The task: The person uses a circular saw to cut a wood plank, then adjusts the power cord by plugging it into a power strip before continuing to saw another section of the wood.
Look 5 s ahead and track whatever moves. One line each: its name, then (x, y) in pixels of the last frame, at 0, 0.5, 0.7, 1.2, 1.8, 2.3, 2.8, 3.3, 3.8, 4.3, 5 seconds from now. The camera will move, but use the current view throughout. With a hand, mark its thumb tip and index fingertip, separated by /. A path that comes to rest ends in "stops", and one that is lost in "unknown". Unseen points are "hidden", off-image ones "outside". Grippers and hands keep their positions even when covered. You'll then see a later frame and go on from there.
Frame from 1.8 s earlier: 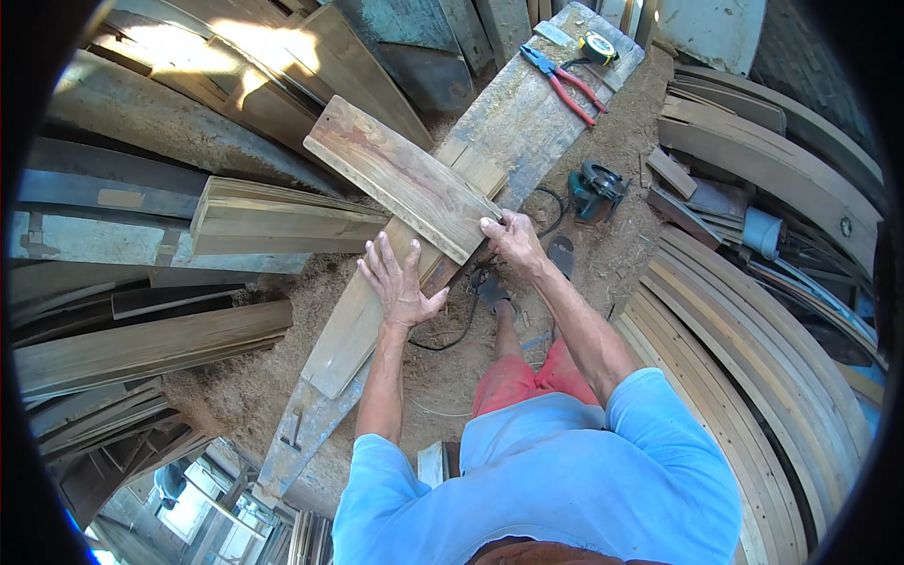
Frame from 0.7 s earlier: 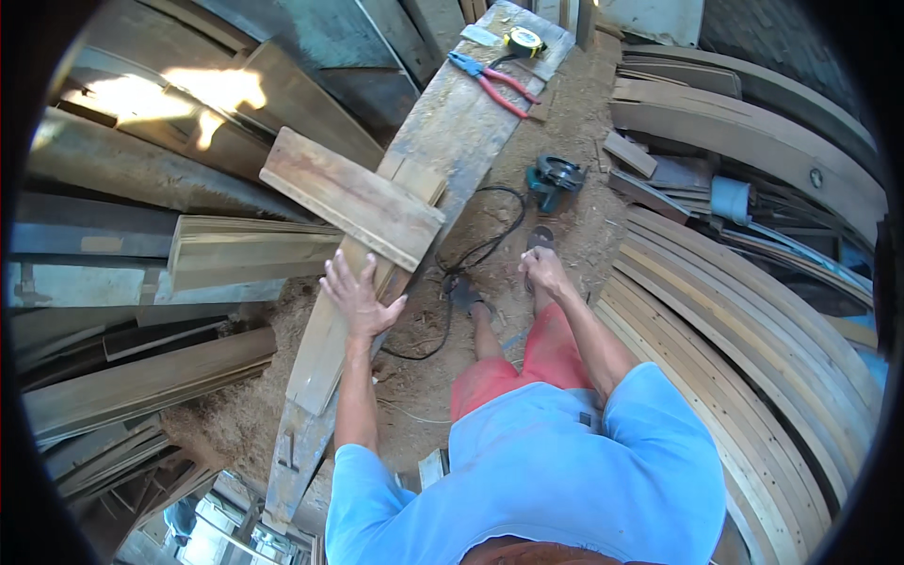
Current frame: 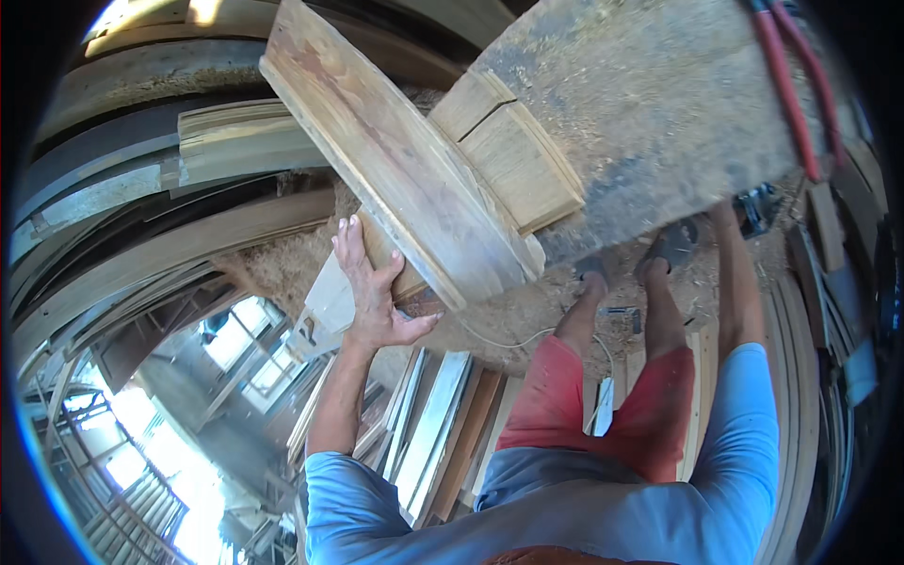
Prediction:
teal circular saw: (751, 209) (748, 225) (759, 283) outside outside outside outside (233, 563) outside outside (234, 558)
left hand: (441, 310)/(405, 252) (441, 309)/(405, 251) (443, 302)/(410, 245) (453, 277)/(421, 221) (462, 278)/(433, 214) (468, 282)/(422, 213) (468, 282)/(408, 212) (470, 284)/(411, 213) (464, 284)/(407, 214) (463, 285)/(411, 218) (465, 288)/(414, 219)
right hand: (696, 179)/(706, 180) (727, 212)/(744, 197) (746, 263)/(763, 238) (739, 409)/(752, 391) (587, 522)/(631, 487) (493, 465)/(534, 413) (462, 475)/(489, 430) (470, 450)/(491, 403) (464, 433)/(494, 390) (467, 457)/(486, 414) (462, 436)/(475, 400)

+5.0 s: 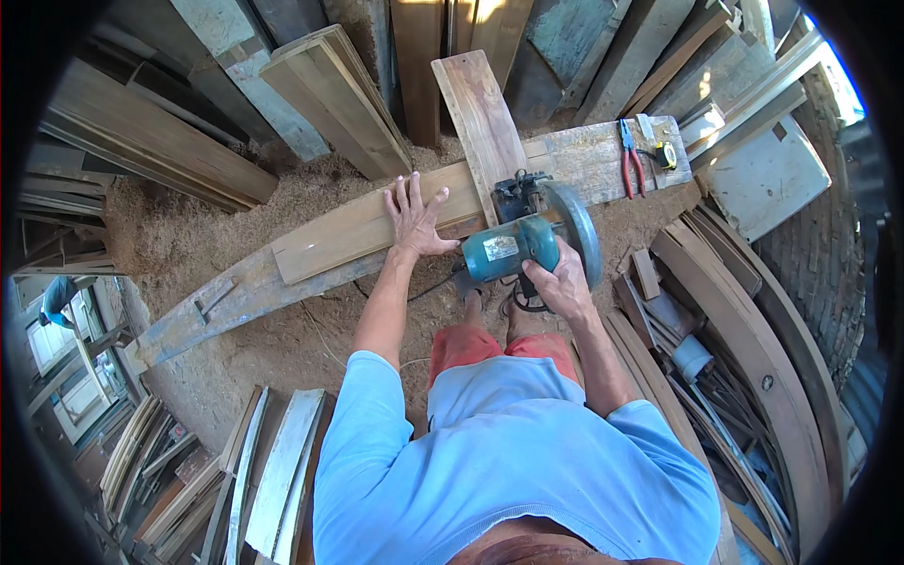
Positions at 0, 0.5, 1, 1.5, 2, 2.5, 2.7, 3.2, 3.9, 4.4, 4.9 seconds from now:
teal circular saw: (534, 239) (528, 236) (550, 247) (553, 248) (541, 240) (527, 228) (523, 221) (521, 217) (519, 208) (583, 258) (586, 255)
right hand: (529, 263)/(531, 247) (522, 263)/(525, 245) (547, 272)/(552, 261) (553, 286)/(557, 274) (538, 275)/(542, 260) (521, 259)/(523, 241) (517, 253)/(518, 236) (515, 248)/(514, 230) (512, 238)/(513, 222) (577, 290)/(580, 274) (578, 285)/(580, 271)

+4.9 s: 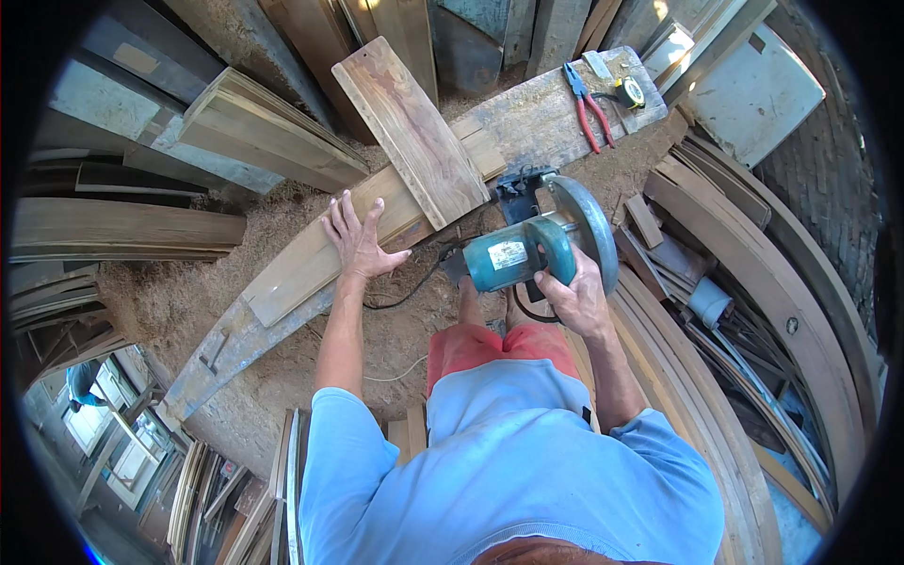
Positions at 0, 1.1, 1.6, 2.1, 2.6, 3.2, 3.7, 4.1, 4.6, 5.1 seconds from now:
teal circular saw: (545, 240) (538, 243) (537, 241) (527, 243) (474, 233) (458, 221) (446, 205) (450, 207) (547, 251) (546, 240)
right hand: (541, 279)/(543, 259) (534, 283)/(537, 262) (534, 281)/(536, 258) (524, 289)/(526, 263) (475, 272)/(480, 254) (460, 263)/(454, 236) (446, 243)/(444, 222) (451, 242)/(456, 222) (544, 290)/(547, 265) (544, 280)/(546, 257)

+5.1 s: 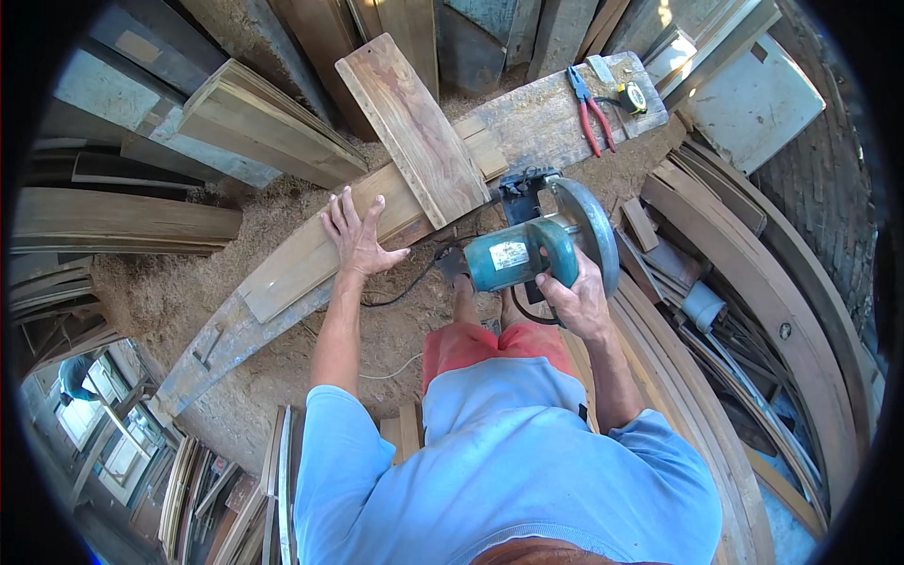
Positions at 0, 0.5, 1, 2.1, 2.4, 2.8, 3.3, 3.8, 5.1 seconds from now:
teal circular saw: (547, 242) (538, 242) (538, 242) (469, 229) (458, 220) (449, 207) (439, 193) (433, 182) (410, 143)
right hand: (543, 281)/(546, 258) (536, 282)/(538, 260) (534, 281)/(537, 255) (470, 268)/(472, 249) (460, 261)/(459, 241) (450, 246)/(448, 225) (439, 229)/(436, 211) (431, 212)/(432, 195) (404, 168)/(411, 156)

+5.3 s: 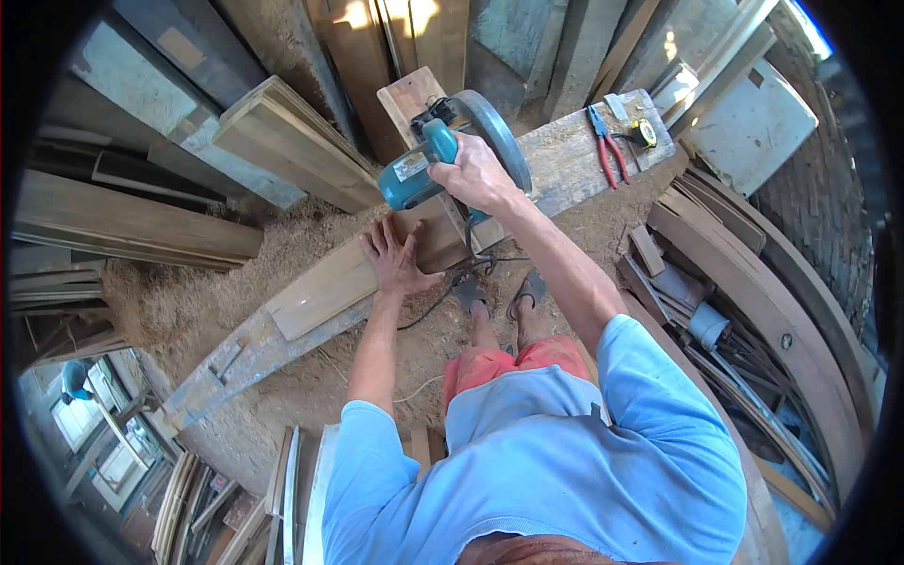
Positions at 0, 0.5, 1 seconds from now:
teal circular saw: (452, 155) (605, 241) (614, 288)
right hand: (440, 172)/(448, 162) (602, 275)/(602, 242) (609, 295)/(612, 287)

